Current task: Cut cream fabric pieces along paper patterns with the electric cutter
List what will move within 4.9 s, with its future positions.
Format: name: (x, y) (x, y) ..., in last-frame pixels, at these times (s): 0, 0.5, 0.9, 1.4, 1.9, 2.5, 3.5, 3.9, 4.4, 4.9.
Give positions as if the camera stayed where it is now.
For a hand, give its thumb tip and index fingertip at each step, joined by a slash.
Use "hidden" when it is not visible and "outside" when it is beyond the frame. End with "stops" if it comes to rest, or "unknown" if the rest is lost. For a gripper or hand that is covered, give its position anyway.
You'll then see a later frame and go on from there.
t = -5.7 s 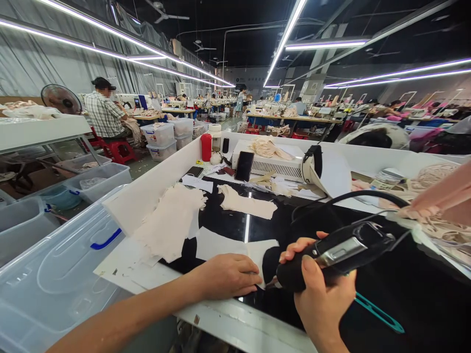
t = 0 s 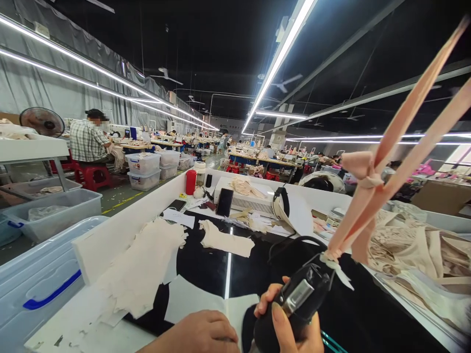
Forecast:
black electric cutter: (296, 302) (319, 283) (308, 274) (307, 271) (306, 271) (306, 270) (311, 278) (306, 279) (311, 287) (319, 291)
off-white curved fabric pattern piece: (211, 308) (206, 314) (199, 315) (197, 313) (196, 313) (196, 312) (196, 313) (196, 313) (199, 310) (202, 317)
left hand: outside outside (254, 351)/(259, 337) (249, 343)/(254, 329) (247, 344)/(251, 327) (245, 343)/(251, 326) (247, 342)/(250, 327) (249, 342)/(250, 327) (241, 351)/(241, 336) (240, 348)/(245, 341)
right hand: (274, 294)/(284, 283) (297, 272)/(309, 270) (285, 268)/(297, 263) (282, 270)/(294, 264) (282, 268)/(294, 262) (281, 268)/(293, 261) (285, 271)/(294, 270) (284, 273)/(293, 269) (288, 276)/(298, 273) (290, 282)/(302, 279)

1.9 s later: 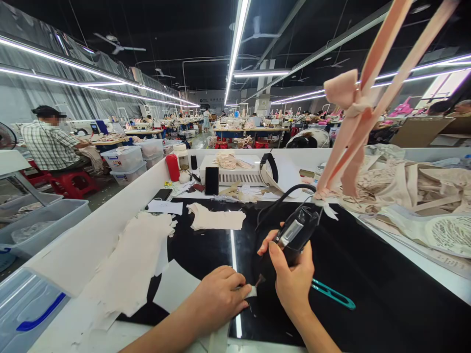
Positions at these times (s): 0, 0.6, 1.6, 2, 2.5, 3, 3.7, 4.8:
black electric cutter: (292, 235) (292, 235) (297, 241) (292, 243) (297, 251) (305, 252) (286, 246) (295, 250)
left hand: (248, 307)/(249, 293) (246, 307)/(249, 292) (247, 306)/(248, 294) (249, 305)/(249, 293) (243, 314)/(241, 302) (241, 313)/(244, 307) (241, 312)/(245, 307) (238, 310)/(244, 306)
right hand: (269, 238)/(280, 229) (267, 238)/(279, 227) (272, 240)/(281, 236) (271, 243)/(280, 235) (273, 246)/(285, 238) (276, 250)/(289, 243) (262, 244)/(274, 234) (271, 245)/(283, 234)

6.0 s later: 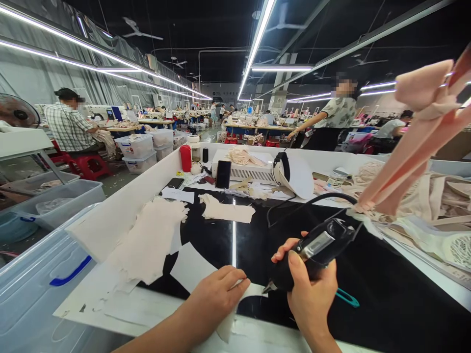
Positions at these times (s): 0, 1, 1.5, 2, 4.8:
black electric cutter: (313, 251) (325, 273) (317, 253) (300, 247) (287, 233)
left hand: (238, 289)/(251, 284) (251, 338)/(251, 293) outside/(252, 297) outside/(252, 299) (228, 278)/(225, 283)
right hand: (288, 245)/(301, 237) (291, 265)/(311, 257) (286, 250)/(303, 241) (275, 243)/(289, 234) (268, 229)/(278, 222)

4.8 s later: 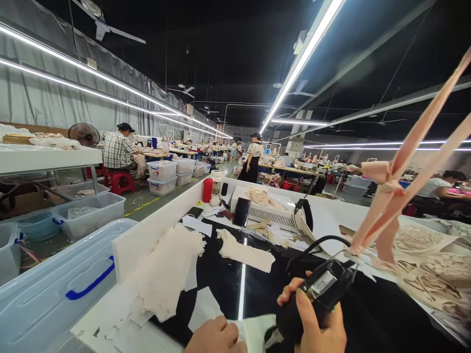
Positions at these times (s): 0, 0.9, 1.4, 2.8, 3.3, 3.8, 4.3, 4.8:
black electric cutter: (318, 294) (347, 330) (345, 331) hidden hidden (350, 330) (333, 313) (329, 312)
off-white curved fabric pattern piece: (228, 322) (224, 338) (223, 332) (218, 331) (225, 333) (217, 330) stops
left hand: (242, 340)/(238, 346) outside outside outside outside outside outside outside
right hand: (296, 283)/(306, 278) (315, 317)/(329, 307) (312, 319)/(327, 309) unknown

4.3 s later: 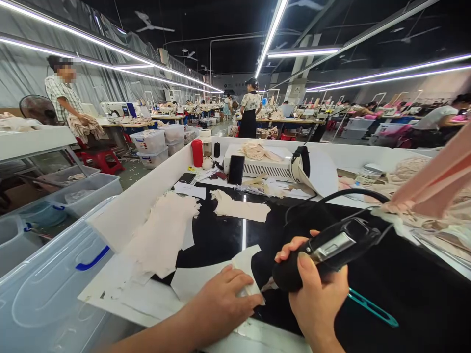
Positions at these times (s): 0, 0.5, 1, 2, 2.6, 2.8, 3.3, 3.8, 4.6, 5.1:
black electric cutter: (325, 252) (321, 251) (315, 245) (322, 261) (323, 262) (325, 260) (315, 250) (314, 248) (322, 260) (321, 260)
off-white curved fabric pattern piece: (219, 277) (219, 275) (219, 275) (237, 286) (238, 286) (239, 286) (241, 285) (244, 288) (245, 290) (246, 294)
left hand: (252, 303)/(262, 301) (252, 305)/(263, 301) (252, 310)/(263, 302) (252, 305)/(256, 301) (250, 308)/(258, 302) (250, 308)/(257, 302) (250, 311)/(257, 303) (255, 328)/(261, 307) (234, 275)/(255, 284) (225, 289)/(254, 301)
right hand: (298, 248)/(313, 238) (293, 247)/(307, 238) (289, 240)/(304, 230) (292, 257)/(307, 244) (294, 259)/(308, 246) (296, 255)/(311, 243) (288, 245)/(304, 236) (286, 244)/(300, 234) (290, 257)/(305, 243) (292, 257)/(307, 244)

